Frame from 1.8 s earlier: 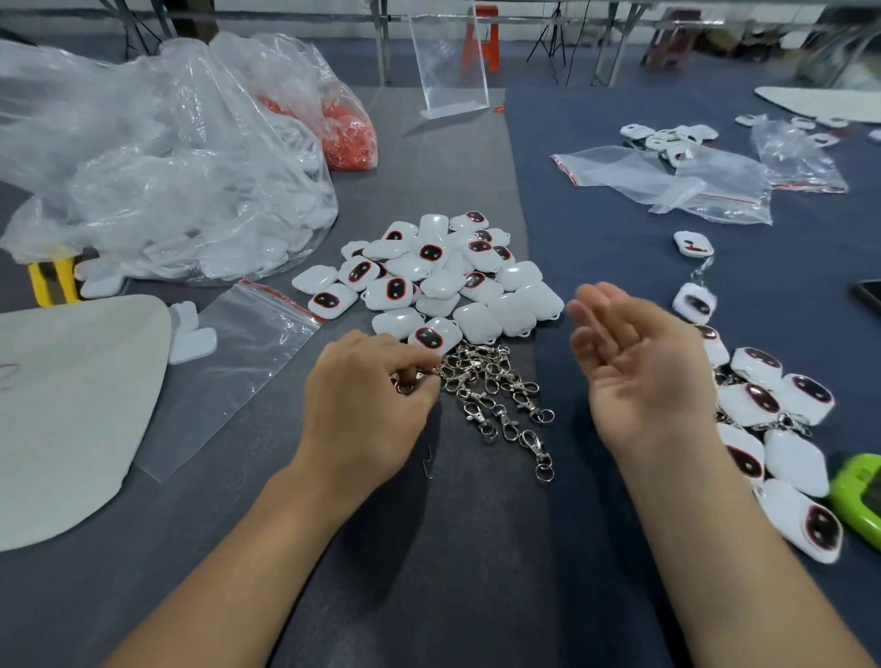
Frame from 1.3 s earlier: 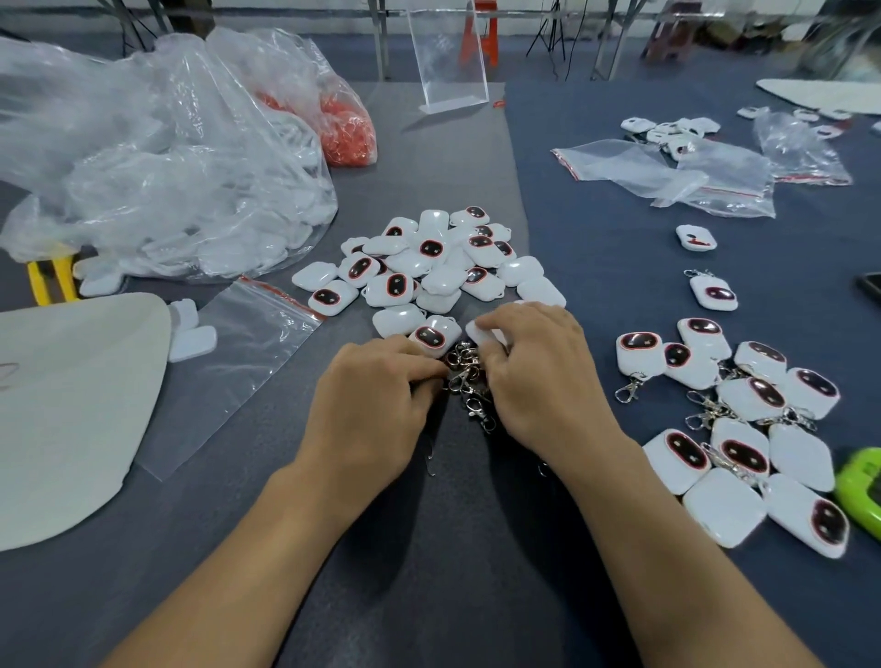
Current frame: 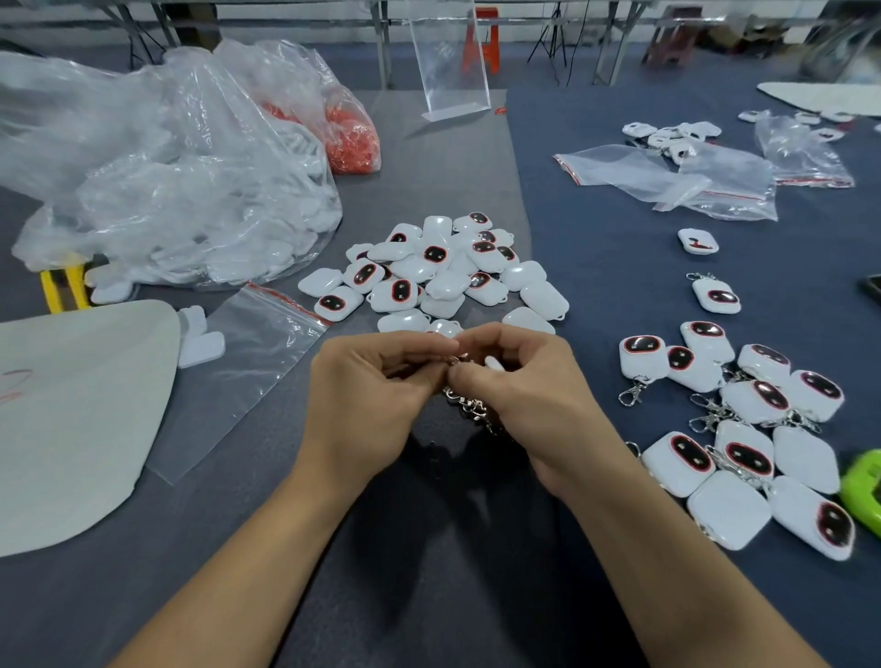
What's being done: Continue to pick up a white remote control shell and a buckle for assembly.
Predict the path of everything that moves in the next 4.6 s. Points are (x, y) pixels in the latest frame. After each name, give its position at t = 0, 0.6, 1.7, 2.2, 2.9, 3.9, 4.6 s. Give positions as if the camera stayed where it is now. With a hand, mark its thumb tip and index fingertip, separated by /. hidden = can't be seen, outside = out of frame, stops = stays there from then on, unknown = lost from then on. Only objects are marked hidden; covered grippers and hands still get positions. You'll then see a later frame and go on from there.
white remote shell: (496, 368) (510, 365) (512, 365) (517, 363) (510, 370) (480, 376) (474, 398)
metal keyring clasp: (456, 361) (451, 365) (452, 367) (459, 370) (451, 375) (437, 418) (439, 418)
left hand: (441, 366)/(455, 345) (448, 391)/(455, 353) (447, 368)/(453, 361) (452, 381)/(459, 369) (446, 393)/(450, 390) (451, 437)/(455, 420) (451, 430)/(462, 414)
right hand: (449, 375)/(442, 352) (455, 384)/(459, 372) (455, 358)/(456, 356) (466, 363)/(460, 358) (455, 369)/(450, 367) (471, 368)/(481, 350) (476, 399)/(465, 374)

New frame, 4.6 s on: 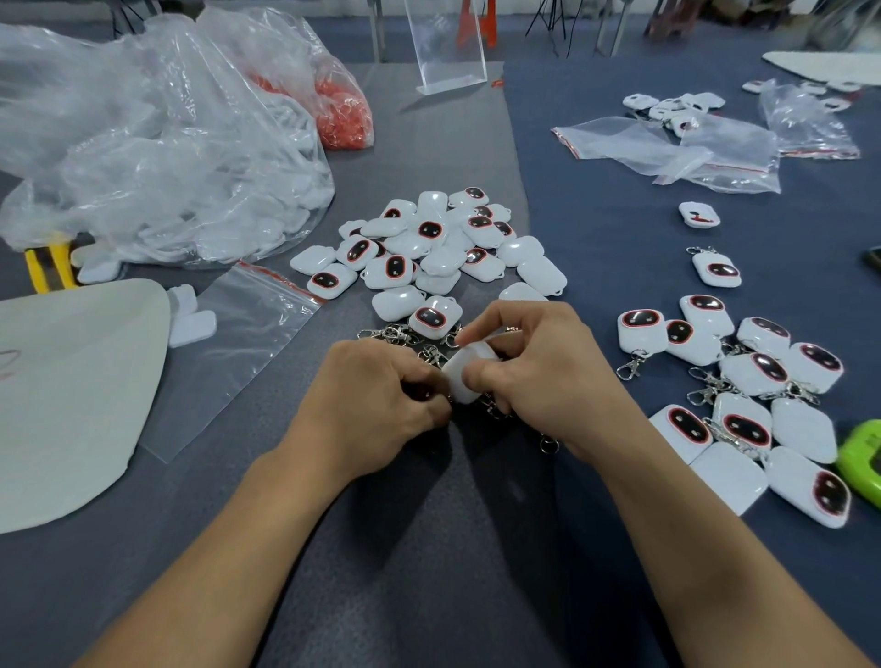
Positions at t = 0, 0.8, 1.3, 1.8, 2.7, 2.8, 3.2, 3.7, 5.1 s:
white remote shell: (469, 372) (471, 375) (473, 379) (473, 366) (485, 348) (486, 349) (477, 354) (482, 339) (488, 347)
metal keyring clasp: (435, 394) hidden hidden hidden (452, 350) (451, 352) (445, 364) (449, 343) (450, 357)
left hand: (447, 405)/(458, 389) (446, 402)/(460, 385) (447, 405)/(454, 400) (449, 392)/(447, 380) (452, 349)/(448, 334) (455, 349)/(451, 341) (443, 376)/(443, 381) (456, 350)/(461, 353) (436, 351)/(444, 358)
right hand: (472, 374)/(461, 349) (478, 374)/(467, 359) (475, 384)/(466, 360) (474, 371)/(470, 350) (482, 349)/(479, 336) (480, 350)/(477, 336) (476, 356)/(476, 337) (476, 340)/(479, 323) (486, 344)/(473, 332)

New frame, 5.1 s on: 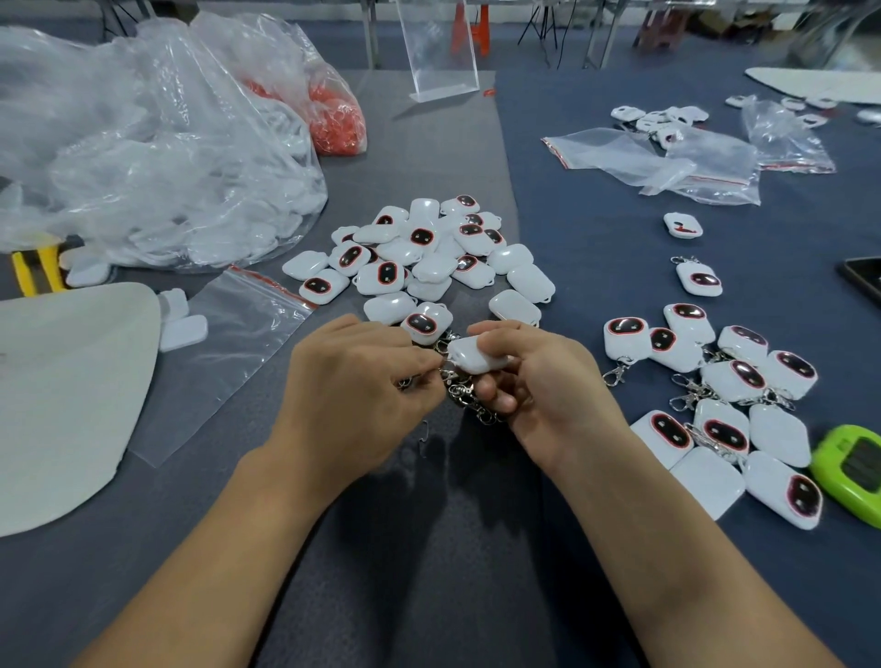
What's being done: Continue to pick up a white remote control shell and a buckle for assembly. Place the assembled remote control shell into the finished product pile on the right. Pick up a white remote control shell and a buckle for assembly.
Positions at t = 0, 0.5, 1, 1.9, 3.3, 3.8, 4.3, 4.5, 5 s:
white remote shell: (478, 354) (472, 357) (469, 345) (467, 341) hidden (672, 382) stops
white remote shell: (515, 309) (515, 309) (515, 309) (515, 309) (515, 309) (510, 324) (496, 324) (481, 330) (488, 343)
metal keyring clasp: (440, 364) (436, 376) (439, 361) hidden hidden (645, 405) stops
metal keyring clasp: hidden hidden hidden hidden hidden (474, 379) (452, 350) (448, 342) (440, 347)
left hand: (427, 357)/(434, 364) (436, 378)/(447, 373) (435, 362)/(429, 375) (435, 366)/(433, 373) (439, 372)/(444, 356) (474, 387)/(479, 375) (443, 352)/(454, 341) (447, 346)/(450, 331) (432, 336)/(437, 327)
right hand: (476, 350)/(464, 338) (470, 349)/(459, 338) (468, 337)/(459, 324) (461, 335)/(455, 322) (645, 338)/(640, 296) (519, 340)/(492, 306) (513, 316)/(476, 308) (490, 326)/(473, 306) (440, 347)/(443, 338)

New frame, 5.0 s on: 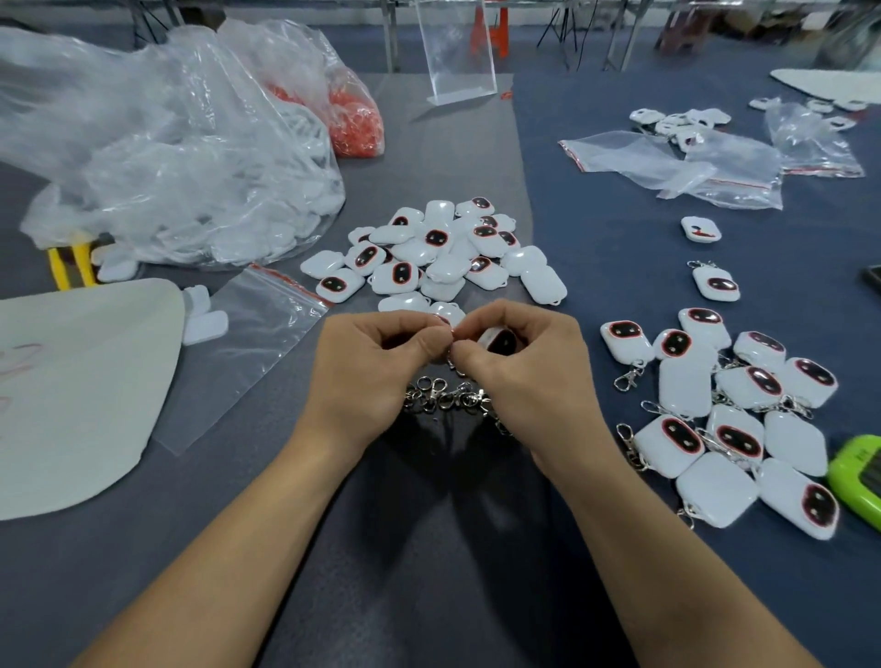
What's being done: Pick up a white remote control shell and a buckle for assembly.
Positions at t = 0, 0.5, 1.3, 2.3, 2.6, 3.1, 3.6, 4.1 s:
white remote shell: (498, 342) (513, 330) (509, 341) (497, 363) (485, 415) (480, 403) (517, 352) (485, 345)
metal keyring clasp: (452, 346) (462, 342) (461, 351) (452, 368) (394, 363) (396, 365) (428, 375) (458, 384)
left hand: (444, 335)/(449, 326) (459, 336)/(458, 323) (455, 359)/(464, 351) (445, 403)/(438, 399) (403, 364)/(397, 372) (396, 362)/(395, 369) (460, 435)/(456, 422) (454, 407)/(451, 396)
right hand: (452, 346)/(455, 337) (458, 329)/(458, 321) (467, 355)/(455, 349) (459, 378)/(453, 345) (457, 443)/(445, 434) (455, 408)/(418, 412) (519, 361)/(487, 340) (469, 354)/(490, 319)

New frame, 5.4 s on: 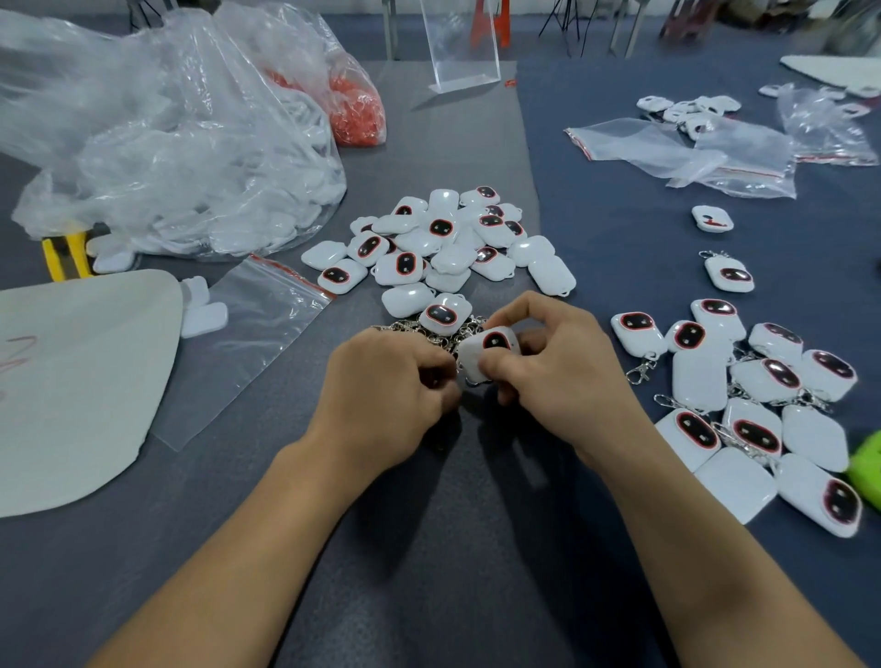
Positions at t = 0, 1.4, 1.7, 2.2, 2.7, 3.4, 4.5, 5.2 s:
white remote shell: (487, 354) (483, 358) (481, 353) (490, 337) (492, 339) (481, 332) (492, 327) (497, 331)
metal keyring clasp: (452, 372) hidden (434, 362) (446, 343) (457, 336) (446, 332) (456, 334) (462, 342)
left hand: (459, 382)/(452, 378) (431, 366)/(421, 386) (438, 362)/(433, 373) (456, 347)/(455, 307) (455, 338)/(453, 319) (434, 331)/(448, 324) (455, 337)/(464, 333) (466, 348)/(474, 341)
right hand: (485, 357)/(489, 337) (477, 365)/(490, 350) (474, 357)/(488, 341) (485, 345)/(488, 329) (494, 347)/(483, 335) (477, 339)/(485, 321) (490, 328)/(492, 311) (496, 329)/(494, 311)

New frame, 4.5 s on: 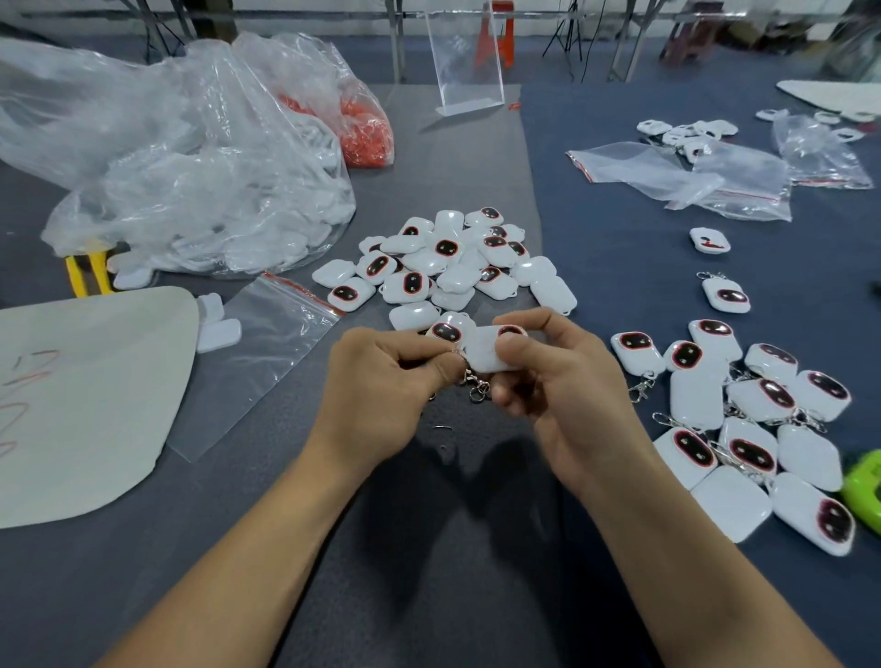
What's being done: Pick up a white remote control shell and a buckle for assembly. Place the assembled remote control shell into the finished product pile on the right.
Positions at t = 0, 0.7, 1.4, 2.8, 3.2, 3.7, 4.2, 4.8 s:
white remote shell: (496, 348) (501, 352) (518, 347) (669, 333) stops
white remote shell: (450, 331) (450, 331) (450, 331) hidden (517, 328) (511, 370) (518, 359) (523, 356)
metal keyring clasp: (461, 353) (466, 360) (478, 366) hidden hidden hidden hidden hidden
metal keyring clasp: hidden hidden hidden hidden (434, 333) (463, 337) (469, 357) (468, 352)
left hand: (460, 355)/(469, 352) (470, 366)/(478, 359) (471, 371)/(475, 362) (460, 374)/(472, 370) (426, 327)/(439, 333) (449, 337)/(455, 329) (475, 359)/(477, 344) (464, 352)/(470, 348)
right hand: (493, 346)/(496, 331) (499, 348)/(497, 331) (515, 338)/(500, 325) (498, 381)/(437, 330) (518, 312)/(504, 321) (455, 353)/(466, 351) (474, 358)/(473, 356) (470, 357)/(472, 354)

